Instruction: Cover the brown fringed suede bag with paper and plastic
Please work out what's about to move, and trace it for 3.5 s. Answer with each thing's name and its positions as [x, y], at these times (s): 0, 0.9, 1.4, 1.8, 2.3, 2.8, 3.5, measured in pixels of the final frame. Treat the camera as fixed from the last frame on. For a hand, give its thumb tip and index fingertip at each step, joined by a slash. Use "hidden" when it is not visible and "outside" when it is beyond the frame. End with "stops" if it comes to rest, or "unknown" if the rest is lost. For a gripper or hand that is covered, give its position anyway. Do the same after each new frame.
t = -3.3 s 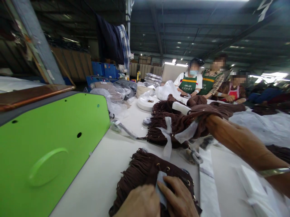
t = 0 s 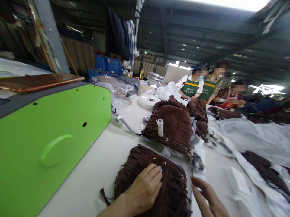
translucent white paper strip: hidden [166, 142] [159, 168] [152, 193] [154, 191] [151, 197] [151, 198]
left hand: [160, 183]/[167, 175] [161, 183]/[163, 173] [158, 180]/[168, 179] [146, 187]/[154, 180] [142, 207]/[151, 207] outside outside
right hand: [186, 178]/[185, 171] [170, 136]/[171, 135] unknown

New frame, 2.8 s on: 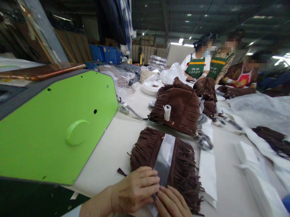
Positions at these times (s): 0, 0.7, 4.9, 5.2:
translucent white paper strip: [163, 166] [163, 167] [168, 157] [168, 157]
white rectangular padding sheet: hidden hidden [155, 214] [166, 205]
left hand: [155, 201]/[162, 189] [152, 208]/[163, 194] [160, 178]/[160, 180] [160, 180]/[161, 181]
right hand: [164, 206]/[156, 200] [168, 216]/[160, 205] outside [165, 206]/[163, 202]

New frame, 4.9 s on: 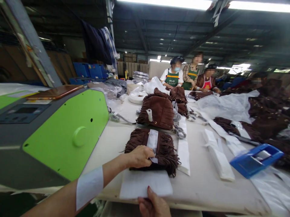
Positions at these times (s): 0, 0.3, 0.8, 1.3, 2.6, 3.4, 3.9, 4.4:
translucent white paper strip: [153, 145] [152, 144] [151, 151] [149, 154] [152, 155] stops
white rectangular padding sheet: [146, 184] [153, 175] [161, 175] hidden hidden [161, 176] stops
left hand: [148, 161]/[148, 162] [148, 161]/[149, 162] [149, 177]/[152, 169] [148, 175]/[154, 168] [149, 176]/[154, 173] [149, 176]/[152, 175] [151, 175]/[154, 173] [151, 175]/[154, 172]
right hand: [148, 185]/[144, 193] [152, 173]/[152, 176] [148, 172]/[146, 177] unknown

